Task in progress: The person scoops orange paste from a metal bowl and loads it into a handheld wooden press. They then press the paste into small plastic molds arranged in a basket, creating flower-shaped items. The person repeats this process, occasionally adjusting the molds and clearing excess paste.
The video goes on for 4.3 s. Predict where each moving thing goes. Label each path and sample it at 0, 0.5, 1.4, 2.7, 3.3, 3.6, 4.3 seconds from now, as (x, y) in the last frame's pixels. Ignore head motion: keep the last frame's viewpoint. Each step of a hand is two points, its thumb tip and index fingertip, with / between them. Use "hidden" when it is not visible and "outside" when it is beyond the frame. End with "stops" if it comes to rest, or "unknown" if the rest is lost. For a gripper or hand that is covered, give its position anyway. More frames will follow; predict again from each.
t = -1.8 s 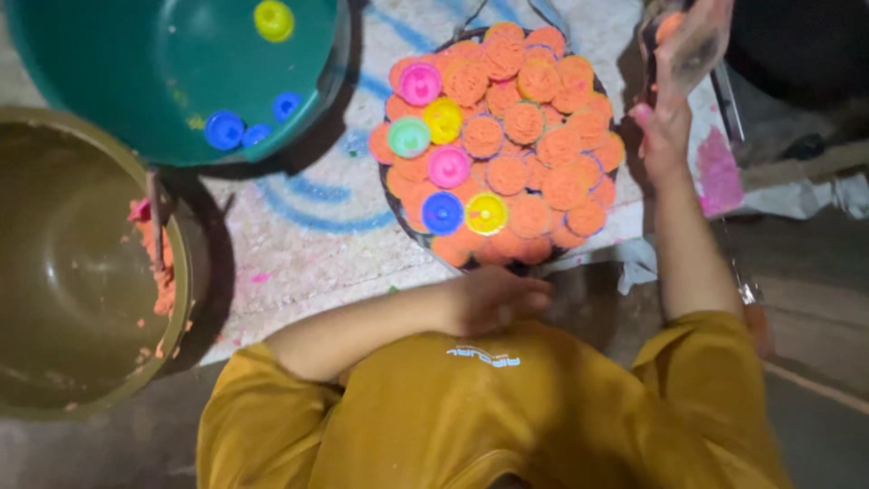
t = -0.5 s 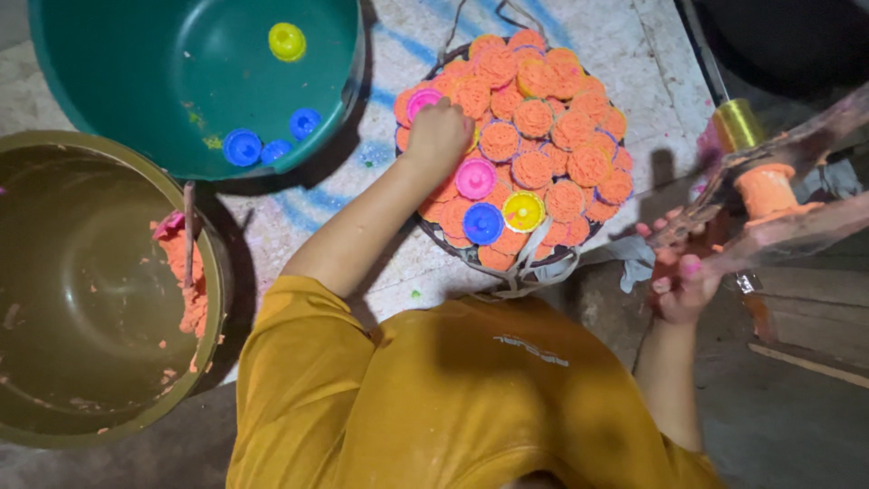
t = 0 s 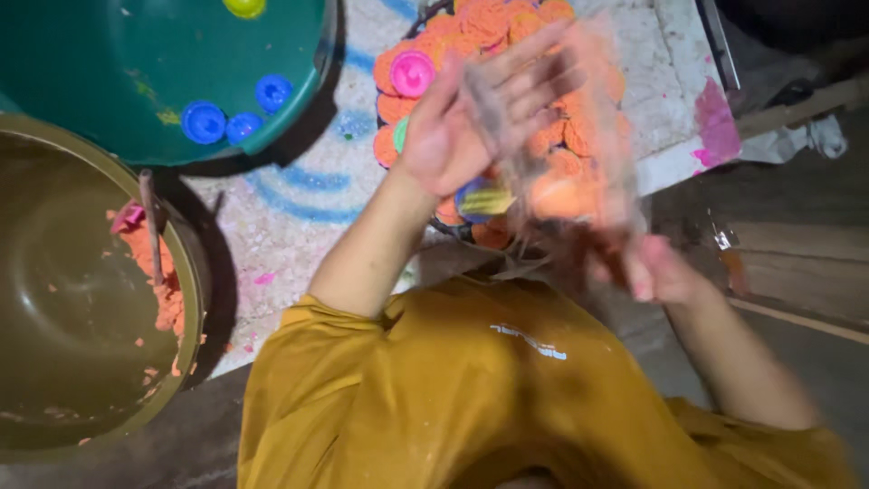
wooden press with brass nozzle: (568, 177) (550, 178) (519, 167) (548, 142) (560, 153) (550, 141) (549, 140)
left hand: (451, 74)/(539, 50) (431, 112)/(471, 60) (406, 64)/(444, 56) (454, 112)/(477, 116) (415, 34)/(489, 29) (422, 38)/(453, 64) (439, 44)/(456, 68)
right hand: (678, 244)/(639, 284) (637, 192)/(592, 223) (591, 199)/(564, 239) (619, 183)/(573, 188) (634, 166)/(603, 215) (610, 154)/(612, 207) (600, 151)/(615, 194)

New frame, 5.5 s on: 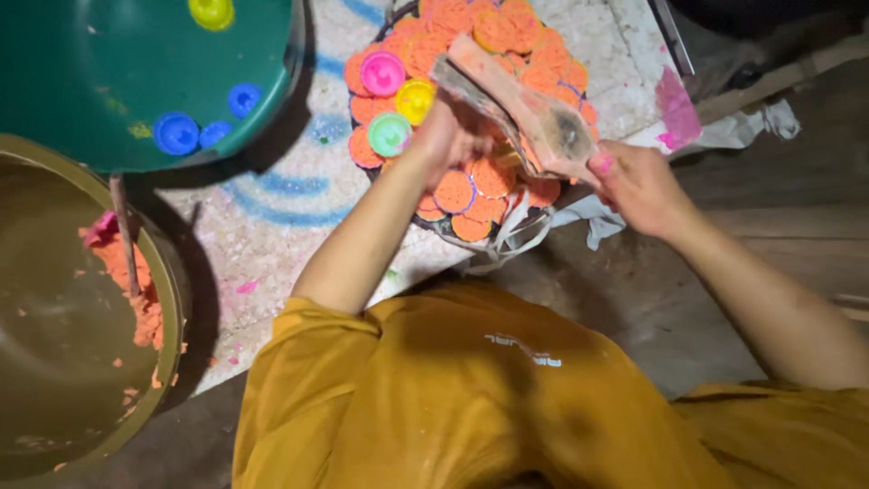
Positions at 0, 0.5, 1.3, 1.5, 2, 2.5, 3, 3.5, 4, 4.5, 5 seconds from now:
wooden press with brass nozzle: (543, 129) (612, 102) outside outside outside outside outside outside outside outside outside
wooden stick: (125, 234) (125, 234) (125, 234) (125, 234) (129, 225) (133, 216) (216, 269) (79, 290) (24, 361) (25, 361) outside
left hand: (453, 72)/(505, 115) (471, 204)/(491, 145) outside/(334, 477) outside outside outside outside outside outside outside outside
right hand: (596, 155)/(601, 187) (662, 150)/(613, 160) outside/(396, 426) outside outside (65, 319)/(70, 300) (163, 342)/(183, 327) outside/(23, 339) outside outside outside

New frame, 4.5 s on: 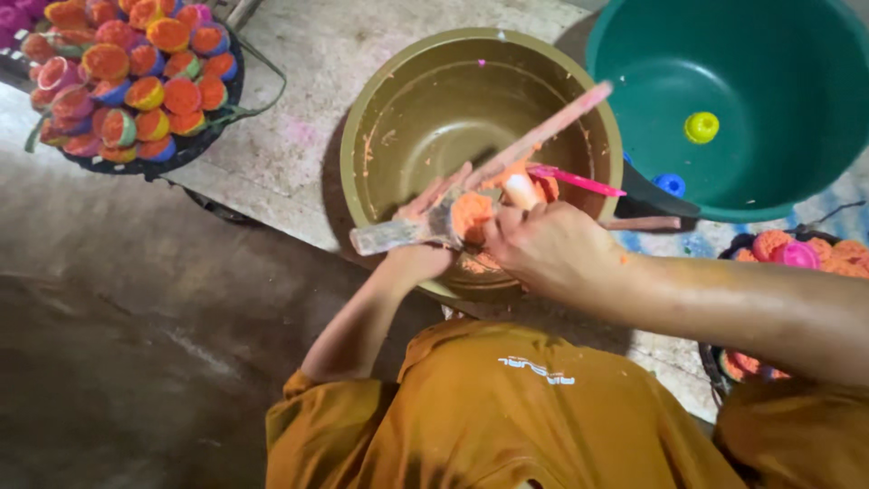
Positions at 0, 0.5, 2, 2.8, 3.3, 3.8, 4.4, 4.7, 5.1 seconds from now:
wooden press with brass nozzle: (464, 206) (423, 139) (467, 180) (357, 115) (404, 126) (432, 137) (613, 256) (828, 401) outside
wooden stick: (584, 225) (501, 198) (631, 207) (518, 210) (507, 178) (506, 164) (525, 201) (534, 219) (534, 219)
left hand: (474, 216)/(481, 176) (446, 166)/(410, 122) (471, 205)/(482, 160) (399, 146)/(385, 124) (441, 158)/(414, 101) (391, 142)/(397, 83) (552, 303)/(567, 274) (739, 390)/(765, 367) outside
right hand: (520, 237)/(509, 221) (508, 221)/(490, 185) (554, 223)/(555, 201) (546, 231)/(534, 234) (526, 201)/(512, 176) (541, 190)/(518, 176) (790, 249)/(744, 149) outside outside

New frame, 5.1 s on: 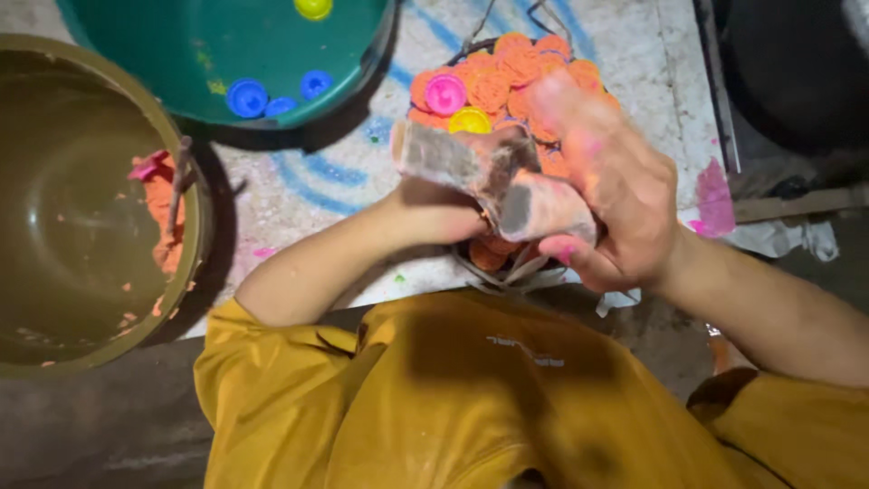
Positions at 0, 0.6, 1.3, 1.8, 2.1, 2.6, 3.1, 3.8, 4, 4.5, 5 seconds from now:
wooden press with brass nozzle: (509, 190) (582, 147) (543, 107) (550, 109) (544, 110) (567, 101) (591, 85) (553, 68) (530, 76) (517, 79) (519, 71)
left hand: (517, 156)/(537, 139) (461, 59)/outside (444, 53)/(458, 42) (452, 47)/(468, 39) (449, 39)/(467, 36) (470, 19)/(489, 28) (504, 109)/(500, 88) outside outside/(455, 13) outside/(447, 16) outside/(448, 10)
right hand: (563, 246)/(571, 132) (659, 153)/(596, 205) (596, 132)/(606, 179) (602, 127)/(612, 178) (591, 129)/(598, 189) (607, 124)/(619, 181) (643, 121)/(612, 162) (602, 76)/(592, 137) (576, 82)/(582, 141) (557, 89)/(567, 126) (562, 81)/(572, 116)

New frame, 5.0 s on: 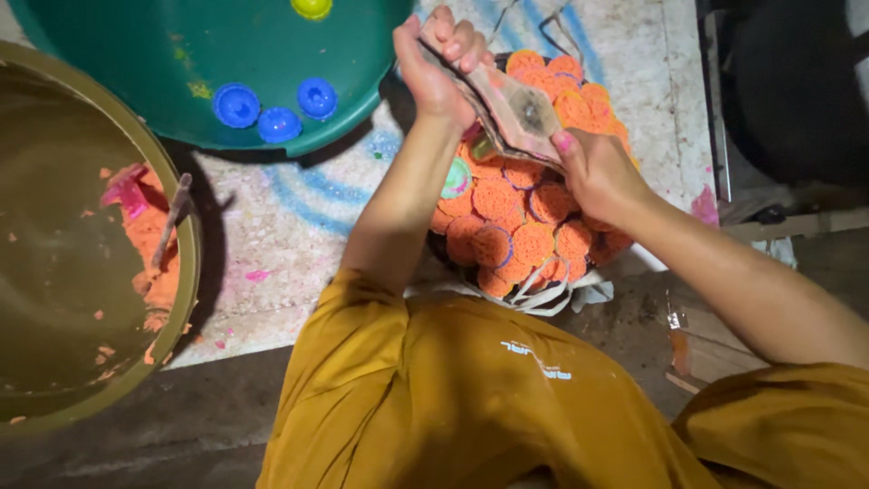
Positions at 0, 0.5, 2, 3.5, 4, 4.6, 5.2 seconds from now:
wooden press with brass nozzle: (516, 115) (532, 103) outside outside outside outside outside
wooden stick: (171, 223) (171, 223) (171, 223) (245, 223) (274, 259) (222, 267) (156, 247)
left hand: (415, 15)/(440, 41) (421, 0)/(453, 28) (364, 469)/(376, 451) (18, 397)/(6, 370) (24, 384)/(10, 350) outside outside
right hand: (563, 132)/(569, 164) (575, 118)/(584, 147) outside/(435, 449) (183, 273)/(180, 263) (239, 296)/(223, 283) (154, 320)/(169, 311) (39, 348)/outside

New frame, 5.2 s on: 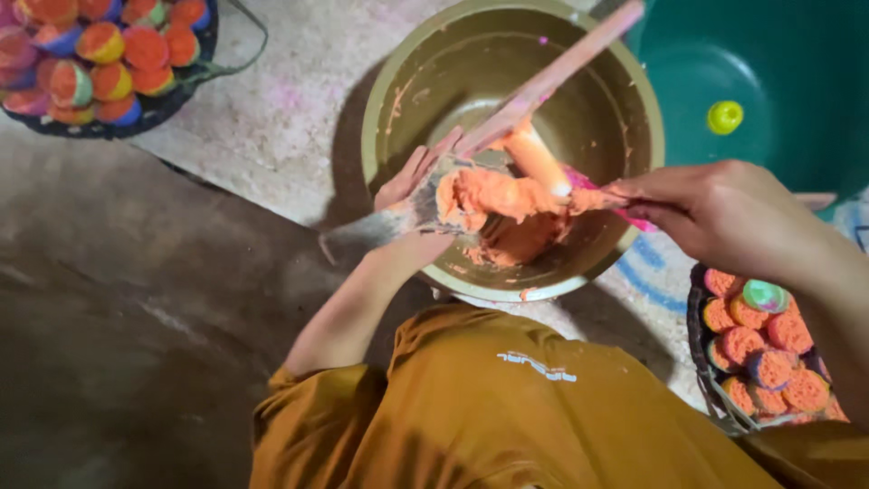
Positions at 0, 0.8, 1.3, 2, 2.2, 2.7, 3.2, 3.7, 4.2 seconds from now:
wooden press with brass nozzle: (462, 183) (411, 93) (429, 85) (444, 143) (463, 147) (462, 153) (440, 149) (399, 121) (388, 99)
wooden stick: (638, 200) (502, 185) (513, 186) (682, 190) (634, 151) (651, 174) (689, 172) (675, 192) (515, 181)
left hand: (486, 190)/(464, 120) (443, 122)/(402, 61) (443, 111)/(401, 39) (466, 178)/(461, 134) (478, 191)/(479, 140) (468, 188)/(468, 128) (438, 162)/(408, 95) (430, 168)/(405, 117) (429, 128)/(395, 74)
right hand: (628, 215)/(610, 185) (516, 214)/(504, 168) (537, 210)/(527, 186) (622, 210)/(611, 188) (541, 178)/(554, 173) (553, 201)/(559, 192) (602, 207)/(592, 181) (604, 202)/(598, 171) (532, 200)/(517, 182)

